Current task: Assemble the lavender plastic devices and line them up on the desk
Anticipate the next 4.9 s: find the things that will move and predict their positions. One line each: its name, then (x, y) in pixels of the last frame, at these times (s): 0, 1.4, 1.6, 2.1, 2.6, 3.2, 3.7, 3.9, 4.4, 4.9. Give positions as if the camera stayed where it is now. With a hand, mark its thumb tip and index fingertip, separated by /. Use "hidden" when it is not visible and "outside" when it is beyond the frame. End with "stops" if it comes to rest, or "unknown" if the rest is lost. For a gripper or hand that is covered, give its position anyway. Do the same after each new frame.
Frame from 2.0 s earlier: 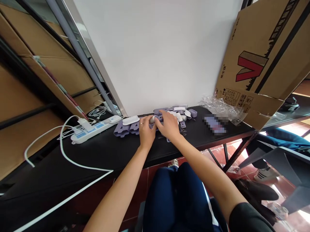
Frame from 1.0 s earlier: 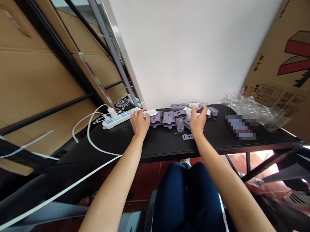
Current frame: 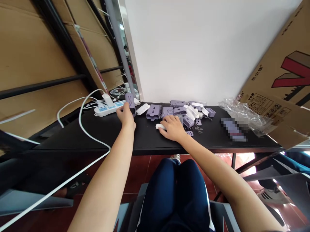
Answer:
white cylindrical roller: (160, 127) (169, 116) (173, 112) (178, 110) (175, 111) (175, 111) (174, 112) stops
lavender plastic housing: (130, 104) (141, 106) (145, 105) (161, 110) (166, 113) (167, 114) stops
left hand: (127, 101)/(128, 102) (145, 100)/(133, 95) (156, 107)/(138, 93) (161, 115)/(165, 105) (164, 118)/(166, 106) (167, 120)/(166, 106) (170, 122)/(167, 104) (171, 122)/(167, 104) (169, 121)/(168, 105) (169, 122)/(169, 107)
right hand: (159, 128)/(161, 124) (166, 120)/(168, 112) (172, 115)/(176, 109) (177, 114)/(178, 105) (174, 114)/(175, 108) (175, 113)/(176, 104) (175, 113)/(175, 105) (175, 114)/(174, 104) (173, 115)/(172, 105) (174, 117)/(171, 106)

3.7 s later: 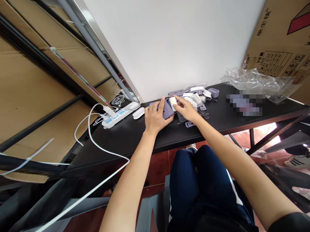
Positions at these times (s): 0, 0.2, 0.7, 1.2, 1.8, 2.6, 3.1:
white cylindrical roller: (173, 103) (173, 103) (172, 103) (172, 105) (135, 98) (174, 107) (172, 105)
lavender plastic housing: (167, 109) (167, 109) (167, 109) (167, 109) (137, 106) (169, 111) (167, 110)
clear plastic cap: hidden hidden hidden hidden hidden (183, 95) (171, 103)
left hand: (172, 114)/(163, 97) (172, 115)/(163, 97) (171, 114)/(164, 98) (171, 114)/(166, 99) (146, 104)/(124, 98) (173, 116)/(166, 100) (171, 114)/(162, 98)
right hand: (174, 104)/(171, 95) (173, 105)/(170, 95) (173, 107)/(169, 97) (173, 108)/(168, 98) (190, 98)/(190, 94) (183, 97)/(185, 89) (172, 108)/(171, 98)

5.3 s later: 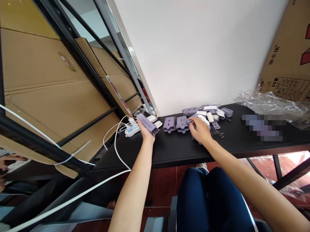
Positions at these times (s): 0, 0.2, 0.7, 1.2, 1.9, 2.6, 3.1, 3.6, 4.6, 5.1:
lavender plastic housing: (147, 124) (141, 125) (140, 132) (138, 132) (142, 126) (148, 127) (153, 124) (155, 126) (159, 128) (161, 129)
white oval cover: (157, 124) (157, 124) (153, 131) (150, 138) (154, 140) (153, 126) (158, 124) (159, 125) (159, 128) (161, 130)
clear plastic cap: (140, 117) hidden hidden hidden (131, 121) (142, 121) (149, 115) (153, 116) (157, 117) (160, 118)
left hand: (138, 120)/(146, 117) (132, 121)/(141, 120) (131, 125)/(134, 127) (128, 127)/(132, 129) (131, 123)/(133, 124) (142, 122)/(144, 123) (146, 120)/(153, 119) (151, 120)/(157, 119) (154, 121)/(158, 121) (156, 121)/(161, 120)
right hand: (191, 123)/(188, 119) (186, 128)/(183, 126) (150, 129)/(152, 123) (147, 139)/(151, 134) (159, 142)/(153, 137) (156, 132)/(157, 121) (158, 131)/(160, 118) (159, 132)/(159, 117) (160, 140)/(161, 114) (161, 141)/(159, 116)

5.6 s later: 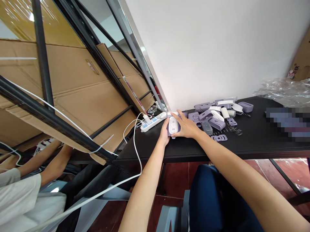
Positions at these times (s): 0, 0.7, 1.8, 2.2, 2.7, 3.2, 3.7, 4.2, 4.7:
lavender plastic housing: (173, 126) (162, 123) (167, 124) (168, 125) (175, 123) (175, 123) (171, 124) stops
white oval cover: (173, 126) (159, 121) (165, 120) (164, 122) (165, 122) (166, 121) hidden hidden hidden
left hand: (169, 118)/(172, 116) (157, 123)/(161, 119) (164, 122)/(160, 118) (162, 124)/(159, 120) (172, 121)/(174, 119) (167, 119)/(163, 114) (167, 120)/(165, 115) (170, 122)/(172, 119) (171, 119)/(175, 119)
right hand: (173, 136)/(171, 113) (187, 119)/(183, 116) (185, 124)/(186, 122) (187, 124)/(185, 122) (179, 126)/(180, 120) (171, 136)/(171, 127) (185, 125)/(185, 120) (186, 122)/(183, 121) (182, 121)/(173, 112)

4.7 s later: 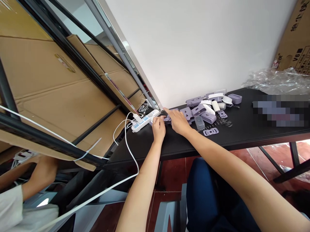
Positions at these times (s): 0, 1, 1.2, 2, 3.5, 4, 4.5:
small lavender slotted plate: (164, 117) (166, 118) (163, 114) (157, 113) (162, 114) stops
left hand: (162, 117)/(166, 116) (167, 118)/(168, 123) (160, 117)/(163, 122) (153, 118)/(156, 121) (161, 117)/(161, 114) stops
right hand: (173, 118)/(164, 109) (171, 118)/(165, 113) (173, 115)/(169, 109) (177, 104)/(178, 108) (166, 120)/(166, 115) (167, 118)/(167, 115) (166, 118)/(167, 115)

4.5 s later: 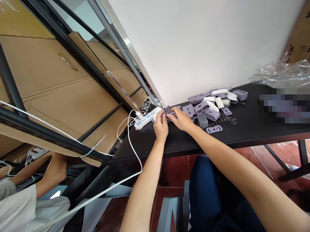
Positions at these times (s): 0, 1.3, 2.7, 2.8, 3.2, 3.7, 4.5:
right hand: (168, 115)/(169, 112) (169, 114)/(170, 116) (171, 110)/(172, 116) (171, 111)/(172, 116) (171, 111)/(171, 116) (169, 112)/(170, 119) (174, 112)/(173, 114)

